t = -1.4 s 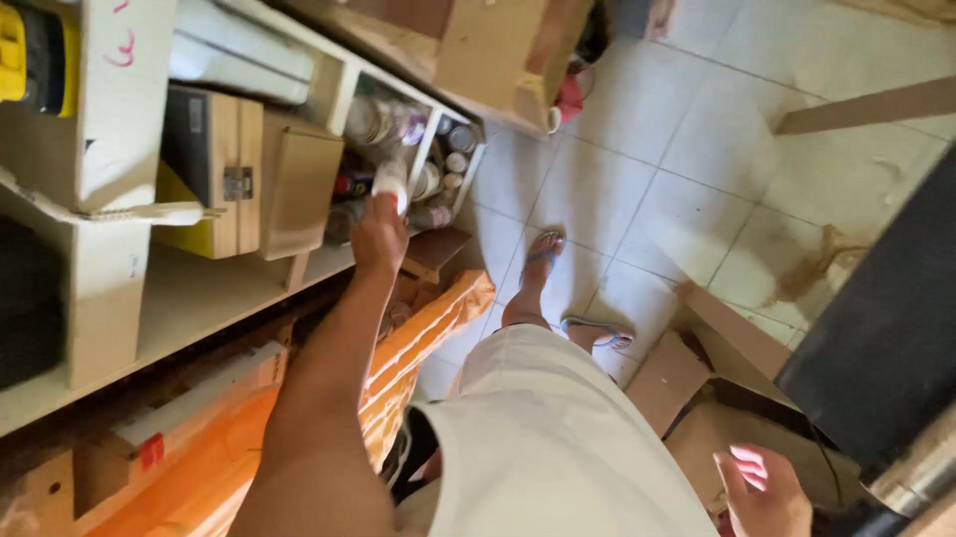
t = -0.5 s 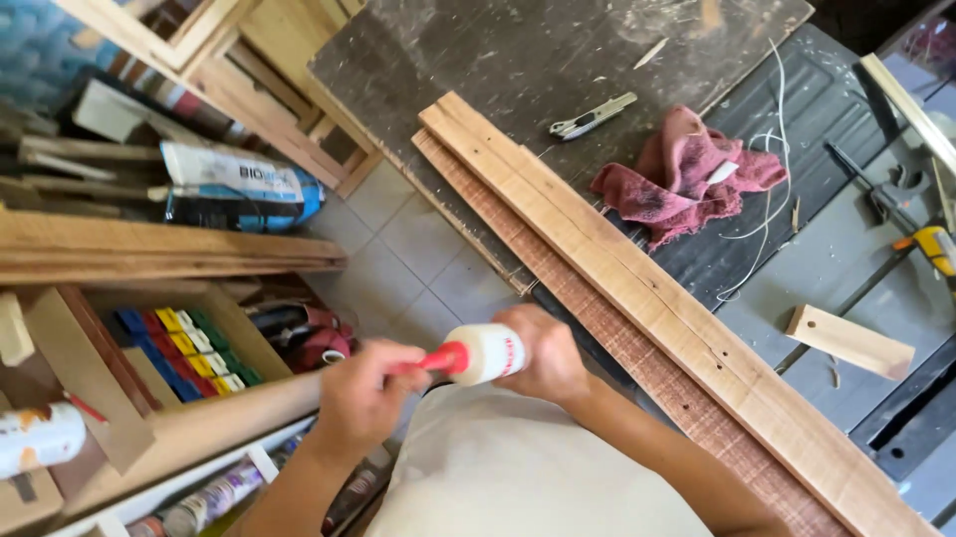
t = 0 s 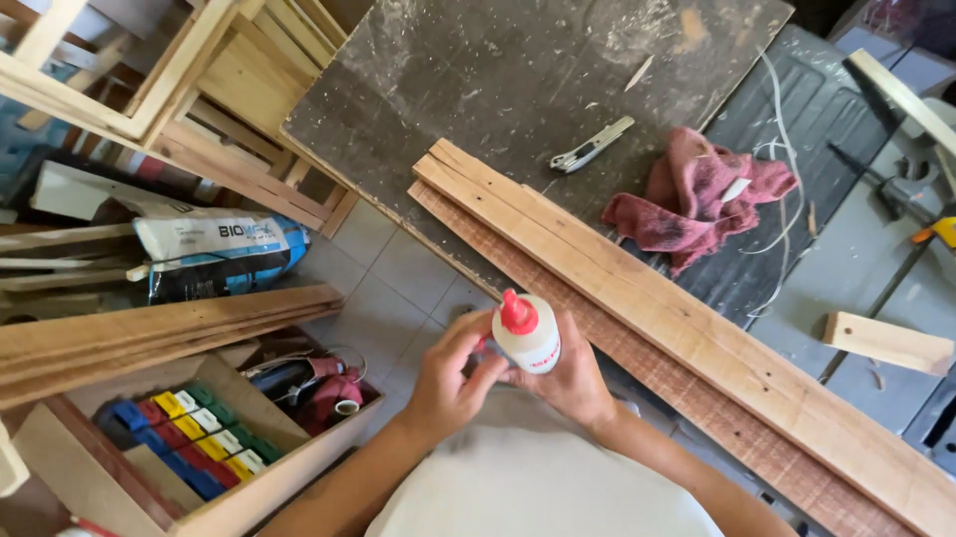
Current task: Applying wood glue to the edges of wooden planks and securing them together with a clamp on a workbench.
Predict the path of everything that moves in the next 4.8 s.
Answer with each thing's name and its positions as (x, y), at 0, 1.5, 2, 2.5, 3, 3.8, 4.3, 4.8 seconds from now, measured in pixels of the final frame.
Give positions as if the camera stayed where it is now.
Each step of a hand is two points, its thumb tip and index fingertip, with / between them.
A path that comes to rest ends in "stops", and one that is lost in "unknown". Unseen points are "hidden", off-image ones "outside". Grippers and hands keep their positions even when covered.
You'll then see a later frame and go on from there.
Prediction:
white glue bottle with red nozzle: (527, 334) (340, 116) (359, 103) stops
long light wooden plank with a split end: (695, 340) (580, 299) (577, 300) (607, 303) (590, 280) (589, 290) (573, 293) (565, 270)
left hand: (502, 350)/(505, 319) (356, 111)/(318, 60) (368, 94)/(336, 43) (358, 99)/(327, 40) (407, 207)/(413, 159) (422, 197)/(425, 177) (420, 191)/(408, 178) (421, 186)/(417, 191)
right hand: (492, 376)/(533, 317) (540, 289)/(537, 273) (534, 289)/(528, 270) (535, 282)/(546, 263) (532, 284)/(549, 267) (528, 275)/(539, 264) (529, 279)/(534, 271) (515, 263)/(515, 269)

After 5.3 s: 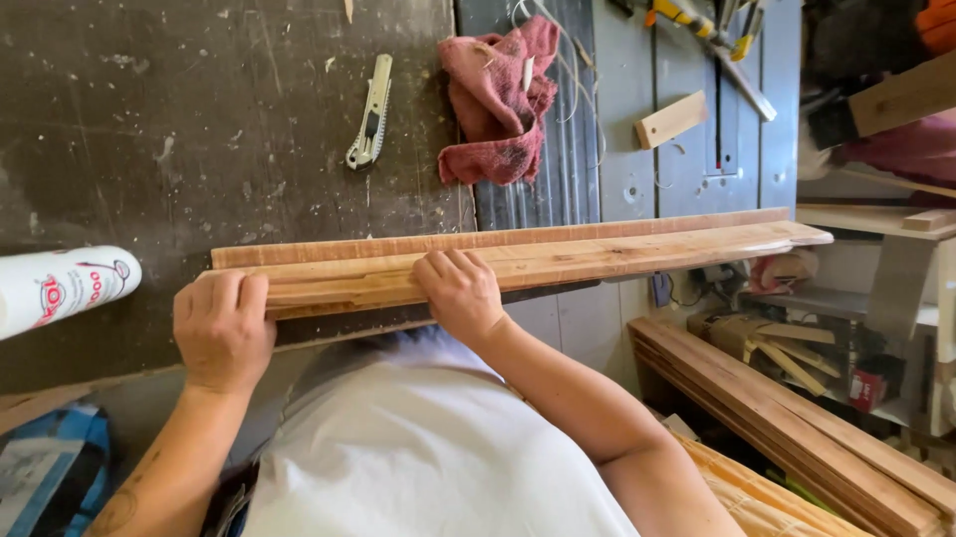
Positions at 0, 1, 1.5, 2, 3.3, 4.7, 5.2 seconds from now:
long light wooden plank with a split end: (545, 264) (565, 253) (569, 253) (571, 250) (573, 239) (562, 264) (564, 260)
left hand: (227, 290)/(254, 295) (328, 271)/(324, 278) (324, 276)/(325, 278) (338, 274)/(338, 272) (378, 266)/(376, 241) (390, 273)/(386, 291) (390, 274)/(389, 290)
right hand: (418, 266)/(427, 279) (422, 270)/(420, 263) (421, 269)/(419, 262) (422, 270)/(419, 261) (422, 255)/(408, 237) (422, 280)/(428, 287) (468, 343)/(472, 339)

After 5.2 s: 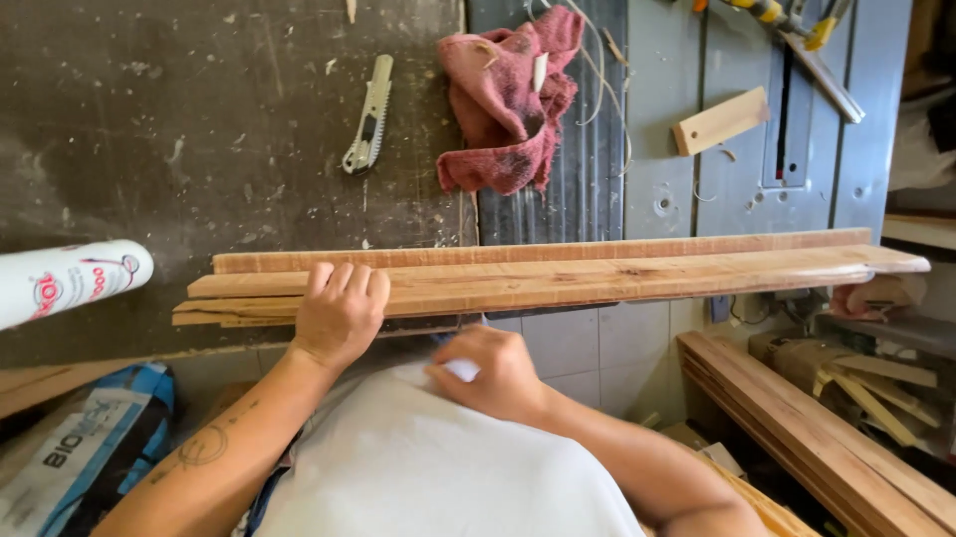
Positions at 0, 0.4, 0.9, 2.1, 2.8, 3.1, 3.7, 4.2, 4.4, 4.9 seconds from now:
long light wooden plank with a split end: (560, 282) (562, 284) (557, 287) (571, 296) (581, 293) (582, 295) (567, 295) (564, 264) stops
left hand: (369, 284)/(367, 300) (374, 288)/(368, 304) (371, 303)/(374, 302) (406, 315)/(377, 294) (418, 319)/(380, 304) (417, 318)/(382, 313) (409, 296)/(370, 279) (339, 285)/(335, 275) (334, 287)/(333, 256) (344, 289)/(334, 262)
right hand: (432, 368)/(437, 363) (481, 295)/(484, 293) (482, 292)/(501, 292) (490, 313)/(502, 296) (496, 312)/(511, 298) (490, 312)/(487, 294) (458, 302)/(462, 306) (461, 282)/(459, 265) (460, 275)/(452, 249) (460, 275)/(453, 254)

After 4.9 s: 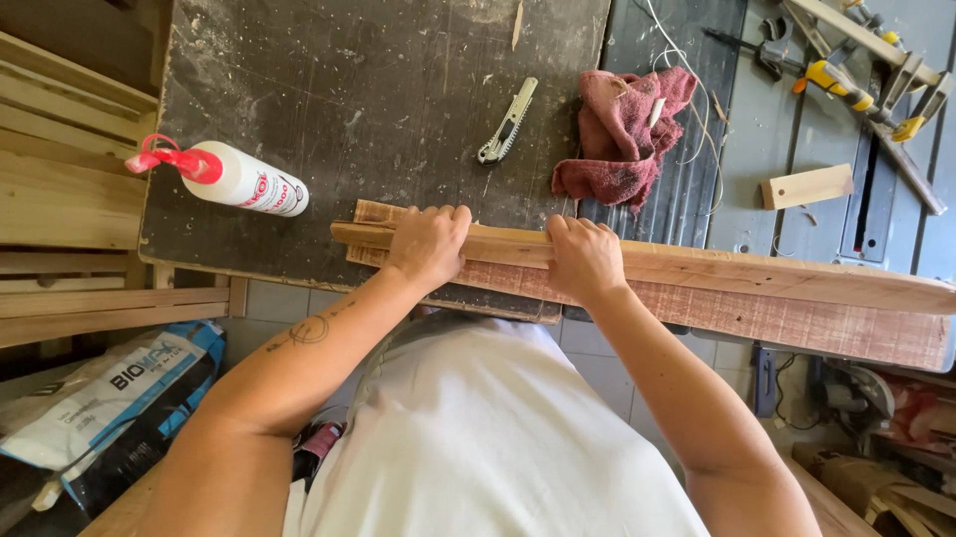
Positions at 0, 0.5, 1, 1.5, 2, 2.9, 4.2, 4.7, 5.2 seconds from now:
white glue bottle with red nozzle: (242, 179) (242, 179) (280, 159) (277, 181) (304, 180) (381, 193) (399, 192) stops
long light wooden plank with a split end: (665, 264) (632, 271) (621, 277) (635, 275) (640, 272) (652, 271) stops
left hand: (455, 258)/(456, 231) (306, 230)/(262, 239) (308, 196)/(261, 151) (311, 212)/(330, 181) (323, 230)/(355, 179) (406, 224)/(423, 188) (423, 217)/(441, 185) (428, 222)/(442, 189) (422, 224)/(438, 194)
right hand: (559, 265)/(559, 244) (558, 271)/(564, 261) (556, 276)/(560, 272) (558, 271)/(557, 278) (566, 262)/(561, 277) stops

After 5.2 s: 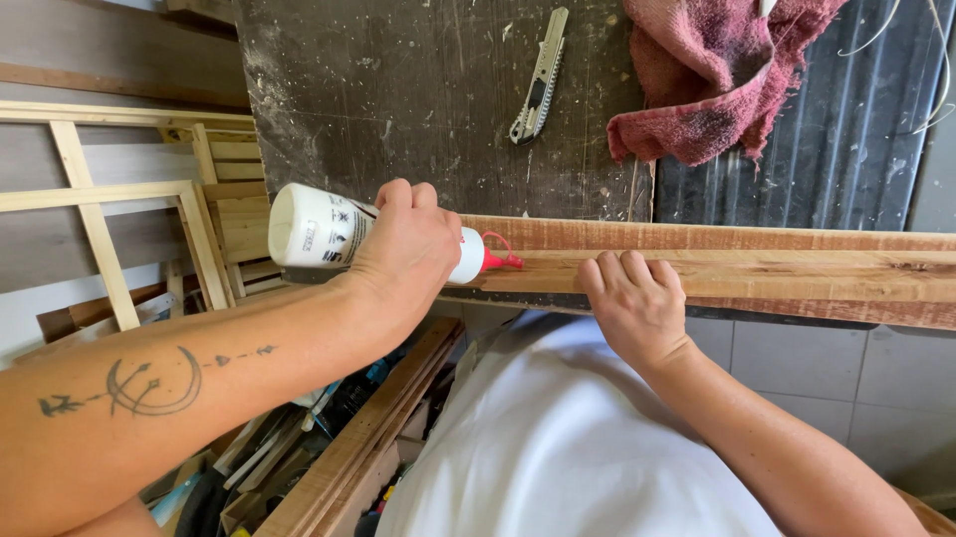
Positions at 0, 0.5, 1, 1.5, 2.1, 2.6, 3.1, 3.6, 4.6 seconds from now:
white glue bottle with red nozzle: (381, 240) (378, 242) (381, 269) (415, 266) (375, 204) (379, 215) (377, 213) (352, 210) (274, 225)
long light wooden plank with a split end: (739, 274) (740, 274) (735, 277) (759, 275) (702, 270) (704, 275) (703, 272) (701, 275) (670, 270)
left hand: (412, 260)/(423, 224) (377, 257)/(402, 215) (347, 290)/(388, 261) (472, 308)/(432, 226) (405, 239)/(402, 192) (408, 248)/(393, 193) (408, 240)/(387, 191) (385, 227)/(358, 182) (308, 233)/(265, 196)
right hand: (599, 266)/(603, 287) (599, 265)/(604, 289) (608, 257)/(606, 288) (605, 271)/(603, 285) (619, 287)/(611, 283) (616, 278)/(613, 281) stops

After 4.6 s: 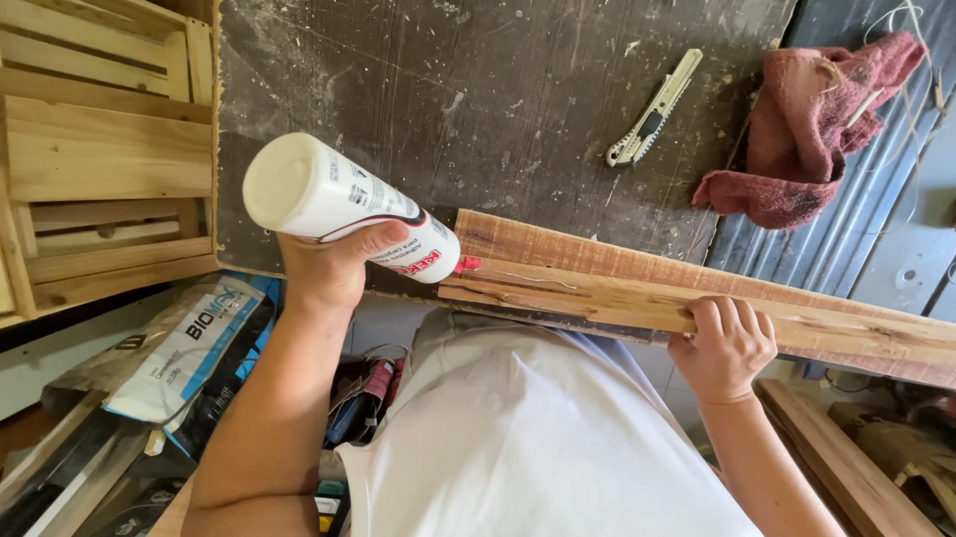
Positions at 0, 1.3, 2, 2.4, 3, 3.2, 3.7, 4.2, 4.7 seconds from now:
white glue bottle with red nozzle: (356, 210) (408, 205) (557, 213) (610, 218) (672, 223) (687, 225) (679, 217) (716, 223) (791, 217)
long light wooden plank with a split end: (754, 319) (754, 321) (764, 324) (765, 323) (787, 326) (791, 328) (793, 326) (793, 327) (827, 326)
left hand: (403, 229)/(355, 166) (455, 236)/(413, 156) (589, 257)/(578, 191) (640, 268)/(638, 202) (699, 274)/(706, 202) (717, 276)/(723, 209) (710, 268)/(715, 210) (745, 278)/(752, 217) (819, 271)/(825, 205)
right hand: (689, 311)/(693, 314) (684, 309)/(695, 314) (693, 308)/(697, 317) (689, 310)/(695, 320) (695, 322)/(694, 322) (694, 324)/(695, 321) (755, 334)/(753, 327) (755, 331)/(753, 329) (748, 325)/(742, 315)

